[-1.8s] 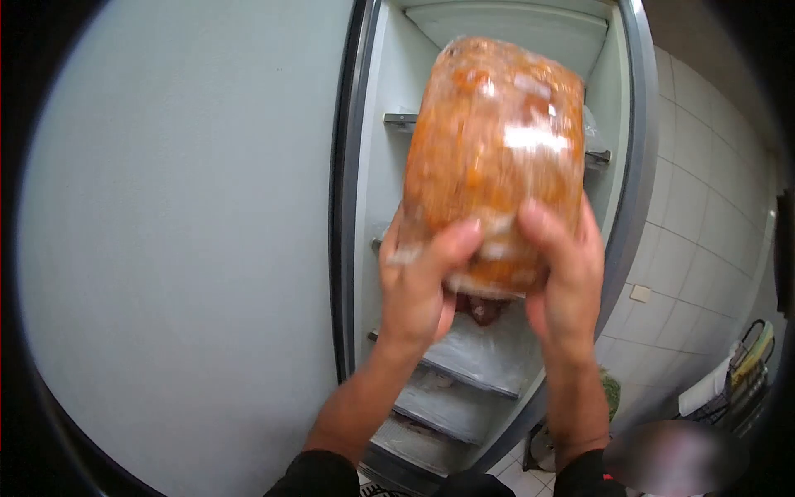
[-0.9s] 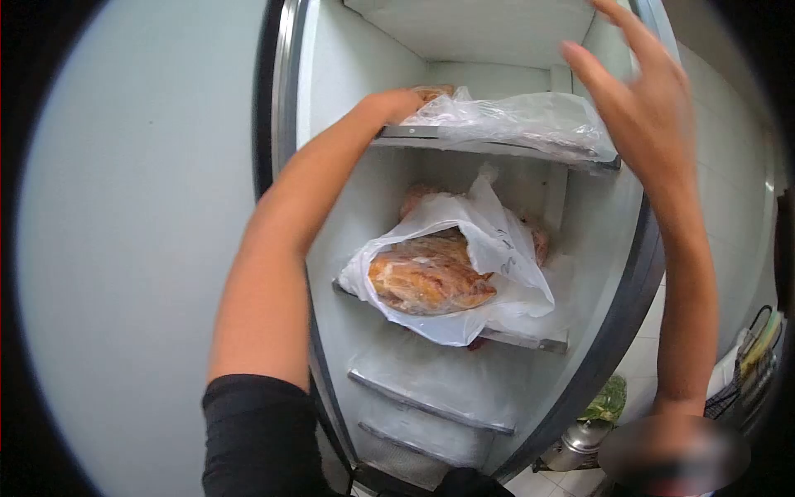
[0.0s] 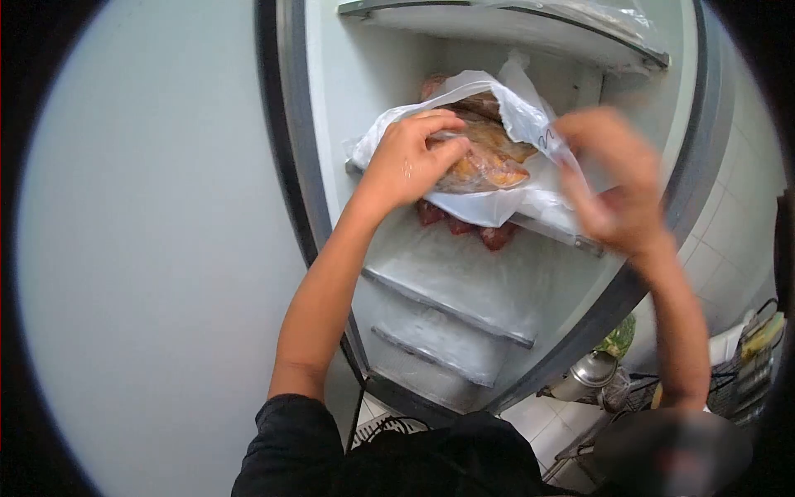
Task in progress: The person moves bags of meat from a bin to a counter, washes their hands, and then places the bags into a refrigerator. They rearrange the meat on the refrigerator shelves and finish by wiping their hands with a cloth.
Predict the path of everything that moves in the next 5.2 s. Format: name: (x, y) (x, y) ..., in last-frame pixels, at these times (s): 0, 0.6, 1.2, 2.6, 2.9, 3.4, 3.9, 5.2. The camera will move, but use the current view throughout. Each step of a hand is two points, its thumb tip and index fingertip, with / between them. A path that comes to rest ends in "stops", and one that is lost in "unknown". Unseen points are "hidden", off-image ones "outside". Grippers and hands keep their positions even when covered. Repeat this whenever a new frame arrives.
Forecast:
wrapped orange meat pack: (476, 165) (437, 158) (427, 214) outside outside outside hidden hidden
white plastic bag: (497, 143) (471, 128) (471, 128) (455, 156) (448, 153) (445, 155) (456, 156) (482, 131)
left hand: (463, 137)/(459, 127) (383, 124)/(377, 139) (413, 205)/(408, 187) (464, 199)/(446, 187) (459, 197)/(442, 183) (460, 193)/(442, 184) (462, 183)/(445, 173) (495, 168)/(470, 128)
right hand: (578, 139)/(569, 117) (474, 139)/(477, 158) (479, 240)/(496, 217) outside outside outside outside (516, 119)/(522, 106)

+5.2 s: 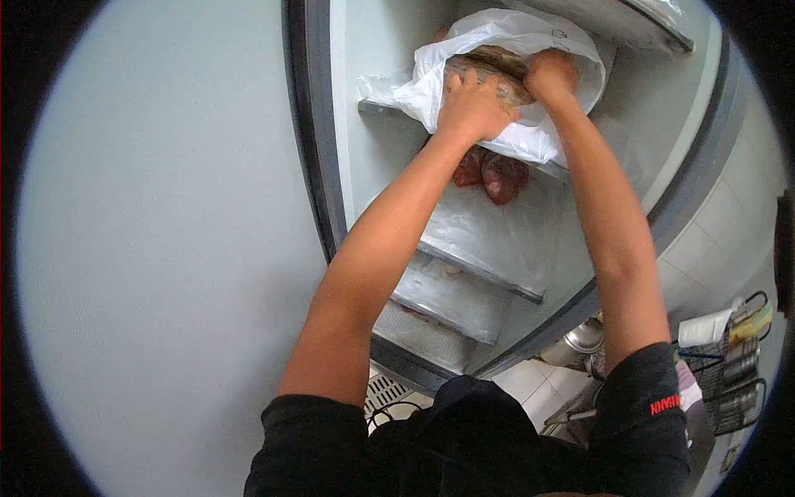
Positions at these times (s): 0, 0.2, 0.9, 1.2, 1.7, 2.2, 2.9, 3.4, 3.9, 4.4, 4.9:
wrapped orange meat pack: (492, 82) (492, 81) (523, 147) (516, 185) hidden hidden outside outside hidden hidden hidden
white plastic bag: (503, 81) (504, 80) (532, 72) (532, 72) (532, 72) (500, 88) (493, 86) (492, 86) (503, 101) (508, 104) (510, 101)
left hand: (519, 116)/(492, 76) (514, 115)/(493, 76) (480, 134)/(503, 135) (513, 216)/(491, 178) unknown
right hand: (536, 74)/(542, 63) (531, 60)/(534, 38) (520, 214)/(517, 173) (540, 278)/(585, 226) (718, 168)/(703, 121) unknown

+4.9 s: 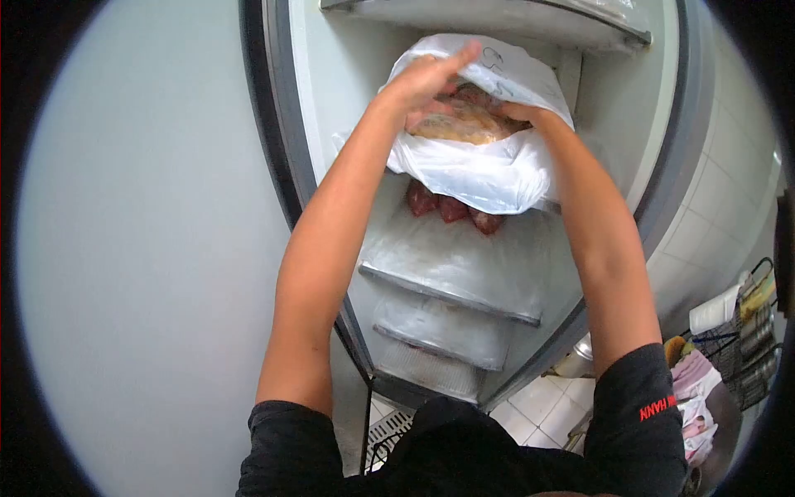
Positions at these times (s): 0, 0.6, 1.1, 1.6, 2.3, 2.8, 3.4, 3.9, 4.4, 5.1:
wrapped orange meat pack: (465, 122) (405, 120) (442, 180) (472, 161) (413, 127) (382, 123) (335, 194) (374, 243) (426, 58) outside
white plastic bag: (478, 137) (466, 108) (440, 138) (482, 141) (476, 131) (455, 150) (408, 166) (509, 185) (658, 252) (635, 243)
left hand: (474, 54)/(456, 74) (377, 76)/(426, 89) (420, 125)/(418, 118) (467, 206)/(488, 144) (401, 136)/(372, 124) (391, 147)/(349, 145) (351, 211)/(335, 185) (337, 306)/(360, 262) (329, 140)/(360, 95) outside
right hand: (492, 107)/(496, 79) (466, 69)/(472, 58) (418, 103)/(419, 89) (488, 105)/(494, 98) (451, 79)/(455, 78) (462, 36)/(438, 57) (371, 65)/(364, 71) (567, 68)/(558, 71) (689, 280)/(700, 259) (668, 245)/(669, 225)

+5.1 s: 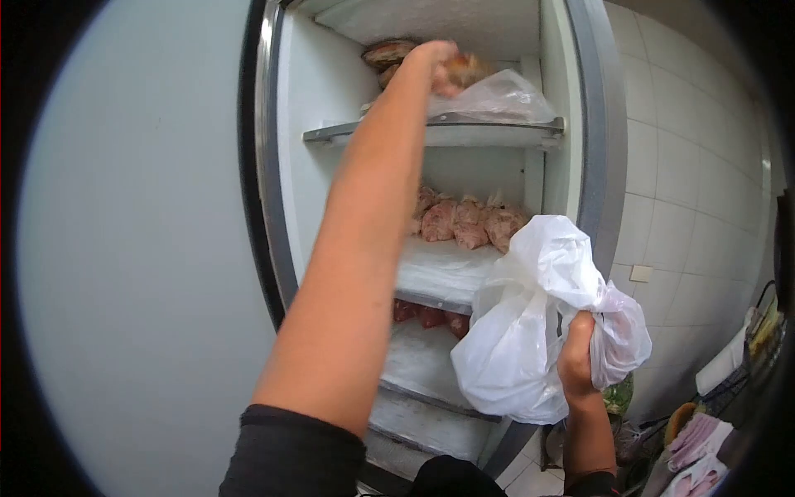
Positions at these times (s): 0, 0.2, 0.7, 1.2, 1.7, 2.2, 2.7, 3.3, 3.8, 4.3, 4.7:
wrapped orange meat pack: (465, 71) (444, 85) hidden hidden hidden hidden hidden hidden hidden hidden hidden
white plastic bag: (547, 321) (549, 328) (561, 328) (545, 339) (421, 385) (415, 483) outside outside outside outside outside
refrigerator door: (139, 255) (139, 255) (139, 255) (139, 255) (139, 255) (139, 255) (139, 255) (192, 396) (203, 405) (211, 415) (313, 449)
left hand: (436, 53)/(433, 63) (448, 88)/(439, 88) (468, 69)/(457, 76) (438, 174)/(430, 109) (419, 414)/(397, 375) (408, 467)/(420, 460) outside/(443, 493) unknown
right hand: (584, 315)/(583, 295) (575, 325)/(571, 303) (571, 317)/(565, 304) (565, 335)/(563, 320) (415, 405)/(410, 391) (443, 479)/(435, 479) outside/(459, 494) outside outside outside outside

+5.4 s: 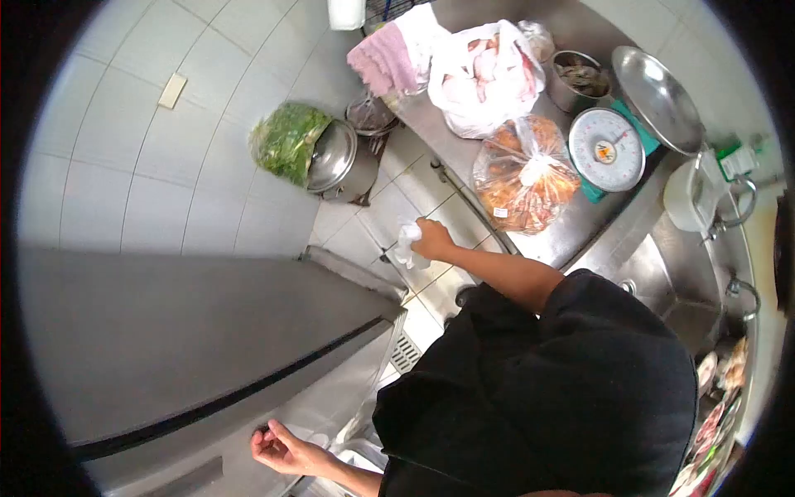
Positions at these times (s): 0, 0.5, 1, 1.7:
white plastic bag: (410, 244) (388, 310) (530, 382) (673, 441)
left hand: (270, 426)/(262, 430) (371, 376)/(331, 350) (518, 373)/(531, 355) (638, 417)/(655, 397)
right hand: (415, 244)/(420, 232) (396, 317)/(398, 286) (518, 427)/(552, 390) (660, 448)/(676, 450)

